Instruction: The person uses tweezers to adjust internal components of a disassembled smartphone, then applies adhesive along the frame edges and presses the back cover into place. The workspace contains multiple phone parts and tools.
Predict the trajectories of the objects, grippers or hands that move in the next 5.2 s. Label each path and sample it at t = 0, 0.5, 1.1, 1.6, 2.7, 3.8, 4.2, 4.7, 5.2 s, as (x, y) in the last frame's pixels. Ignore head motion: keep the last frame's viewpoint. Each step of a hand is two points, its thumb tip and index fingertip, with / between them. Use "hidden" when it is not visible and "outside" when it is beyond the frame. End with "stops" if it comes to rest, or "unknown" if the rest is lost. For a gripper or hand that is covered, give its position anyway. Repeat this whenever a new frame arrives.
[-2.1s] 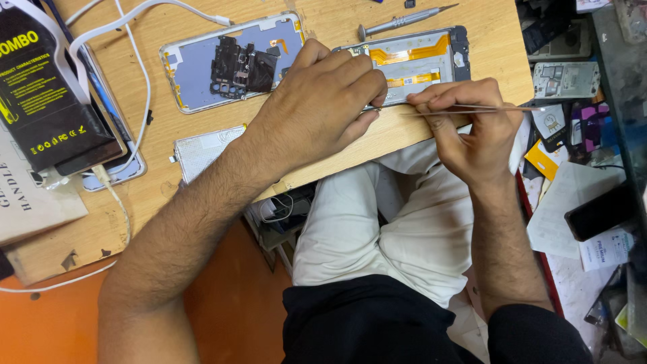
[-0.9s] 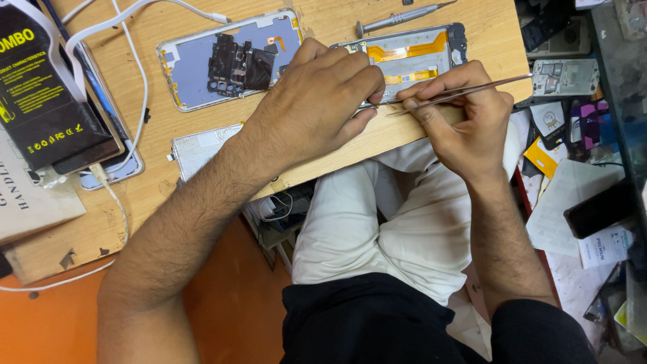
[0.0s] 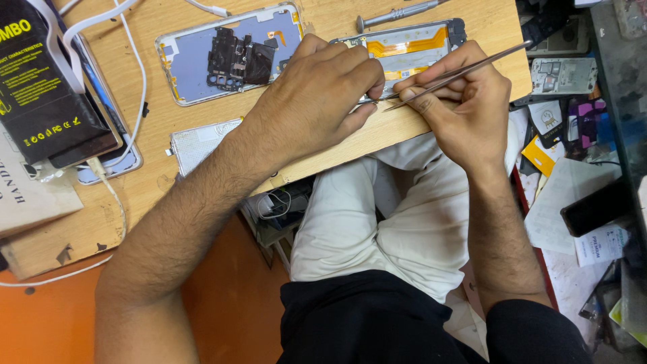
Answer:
metal tweezers: (460, 74) (460, 83) (452, 84) (448, 84) (480, 87) outside stops
phone chassis with orange flex cables: (400, 59) (401, 58) (398, 57) (390, 60) (386, 60) (372, 69) stops
tiny gold flex strip: hidden hidden hidden hidden (398, 106) outside (347, 8) hidden hidden
left hand: (373, 114)/(368, 95) (373, 113)/(367, 93) (349, 113)/(366, 94) (348, 113)/(362, 97) (357, 107)/(362, 92) outside (328, 11)/(314, 13) (361, 21)/outside (361, 28)/(356, 6)
right hand: (409, 87)/(429, 76) (408, 89)/(431, 85) (401, 92)/(421, 83) (395, 93)/(417, 85) (424, 90)/(456, 85) outside (359, 1)/outside (332, 78)/(330, 72) (100, 217)/(54, 216)

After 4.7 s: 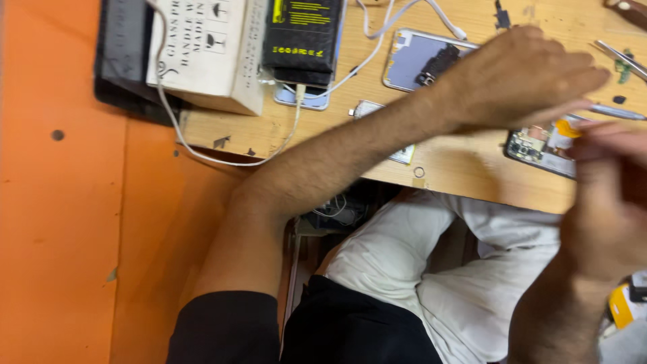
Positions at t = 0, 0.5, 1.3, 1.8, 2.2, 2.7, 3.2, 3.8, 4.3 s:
phone chassis with orange flex cables: (556, 147) (556, 147) (579, 176) outside outside outside outside (635, 74) outside
black and yellow LCD combo pack: (303, 34) (303, 34) (303, 34) (303, 34) (303, 34) (303, 34) (303, 34) (290, 43) (598, 182)
left hand: (583, 107)/(593, 78) (570, 112)/(581, 96) (536, 131)/(549, 128) (595, 177)/(604, 152) (629, 163)/(633, 134) outside (640, 111)/outside (606, 86)/(642, 52) (623, 80)/(639, 54)
right hand: (566, 132)/(573, 127) (320, 131)/(295, 112) (547, 222)/(584, 203) outside outside outside (359, 143)/(364, 117) (276, 37)/outside outside

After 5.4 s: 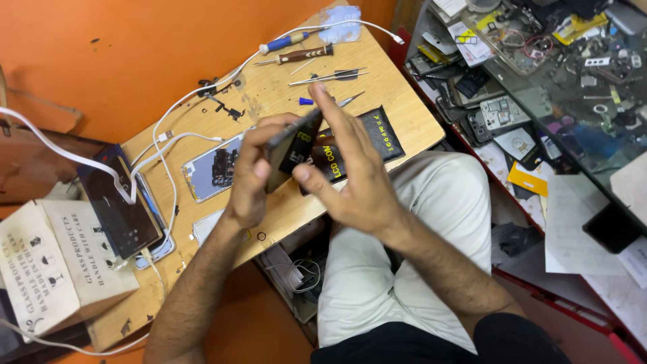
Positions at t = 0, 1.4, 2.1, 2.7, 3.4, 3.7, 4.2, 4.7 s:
small dark pry card: (346, 75) (339, 61) (298, 108) (292, 114) (294, 115) (294, 118) (292, 117) (293, 125)
left hand: (264, 163)/(287, 132) (237, 135)/(278, 111) (248, 137)/(290, 121) (251, 144)/(292, 126) (250, 152)/(291, 124) (253, 152)/(296, 129) (252, 152)/(296, 124) (304, 162)/(295, 128)
right hand: (304, 167)/(327, 96) (343, 69)/(351, 49) (302, 113)/(297, 106) (298, 115)/(298, 116) (301, 117)/(302, 116) (302, 119)/(303, 114) (299, 120)/(302, 116) (302, 133)/(296, 129)

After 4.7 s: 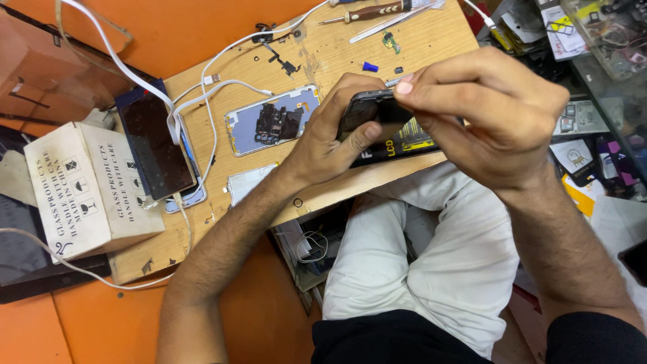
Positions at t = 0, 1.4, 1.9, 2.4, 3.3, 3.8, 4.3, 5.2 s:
phone chassis with orange flex cables: (372, 109) (384, 91) (385, 90) (383, 91) (376, 96) (400, 91) (403, 97) (396, 76)
black phone display panel: (372, 119) (383, 101) (384, 101) (383, 103) (372, 110) (398, 101) (396, 94) (394, 83)
small dark pry card: (394, 84) (411, 74) (410, 76) (405, 78) (412, 71) (424, 58) (402, 78) hidden
left hand: (382, 130)/(381, 92) (379, 108)/(375, 77) (380, 107)/(376, 77) (382, 110)/(377, 77) (387, 109)/(351, 74) (397, 85)/(391, 75) (401, 99)/(389, 86) (383, 232)/(382, 220)
right hand: (405, 94)/(408, 87) (418, 69)/(427, 67) (423, 64)/(421, 70) (428, 63)/(410, 72) (427, 70)/(427, 58) (432, 59)/(439, 37) (404, 104)/(407, 83) (429, 67)/(432, 42)

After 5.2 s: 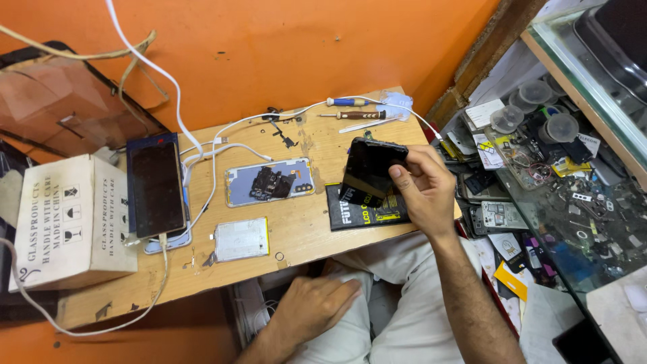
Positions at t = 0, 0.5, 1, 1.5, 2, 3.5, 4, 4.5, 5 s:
phone chassis with orange flex cables: (372, 170) (382, 158) (372, 156) (375, 156) (376, 155) (375, 167) (374, 168) (377, 170) (377, 173)
black phone display panel: (370, 174) (381, 162) (371, 161) (373, 163) (376, 163) (376, 175) (374, 175) (378, 177) (378, 180)
left hand: (350, 297)/(350, 286) (408, 166)/(375, 133) (396, 165)/(366, 134) (399, 166)/(367, 137) (395, 164)/(367, 137) (403, 175)/(359, 146) (403, 177)/(356, 156) (404, 180)/(361, 155) (403, 183)/(362, 159)
right hand: (394, 168)/(396, 153) (396, 170)/(399, 149) (394, 157)/(389, 154) (390, 157)/(383, 153) (392, 152)/(391, 145) (392, 161)/(392, 151) (394, 161)/(393, 149) (394, 160)/(395, 150) (386, 166)/(382, 157)

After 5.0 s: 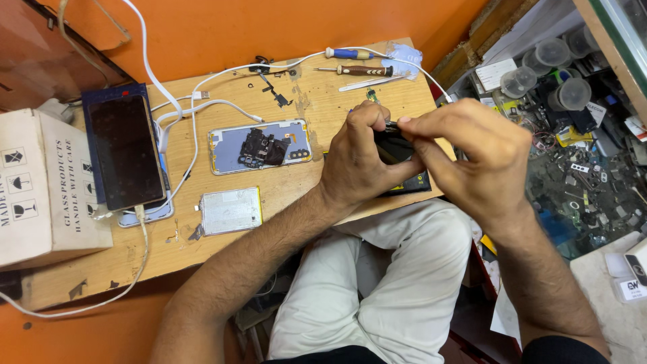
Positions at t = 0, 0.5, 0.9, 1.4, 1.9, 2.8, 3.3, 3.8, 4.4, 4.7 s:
phone chassis with orange flex cables: (394, 140) (399, 148) (399, 146) (399, 142) (400, 136) (397, 135) (394, 135) (395, 143) (380, 143) (384, 140)
black phone display panel: (394, 148) (397, 155) (397, 153) (396, 151) (396, 153) (389, 158) (386, 157) (388, 165) (370, 213) (357, 224)
small dark pry card: (396, 125) (401, 134) (398, 128) (402, 128) (417, 133) (415, 146) (415, 151) (396, 109) hidden hidden
left hand: (421, 152)/(380, 121) (423, 150)/(390, 123) (417, 149)/(390, 124) (416, 144)/(392, 123) (416, 152)/(385, 126) (411, 161)/(389, 140) (409, 161)/(385, 139) (411, 167)/(387, 146) (373, 225)/(364, 207) (347, 250)/(351, 236)
right hand: (411, 131)/(410, 121) (411, 133)/(405, 120) (418, 130)/(409, 114) (431, 133)/(419, 122) (427, 135)/(428, 123) (404, 168)/(411, 164) (424, 155)/(433, 150) (418, 144)/(406, 131) (384, 156)/(397, 143) (389, 150)/(400, 139)

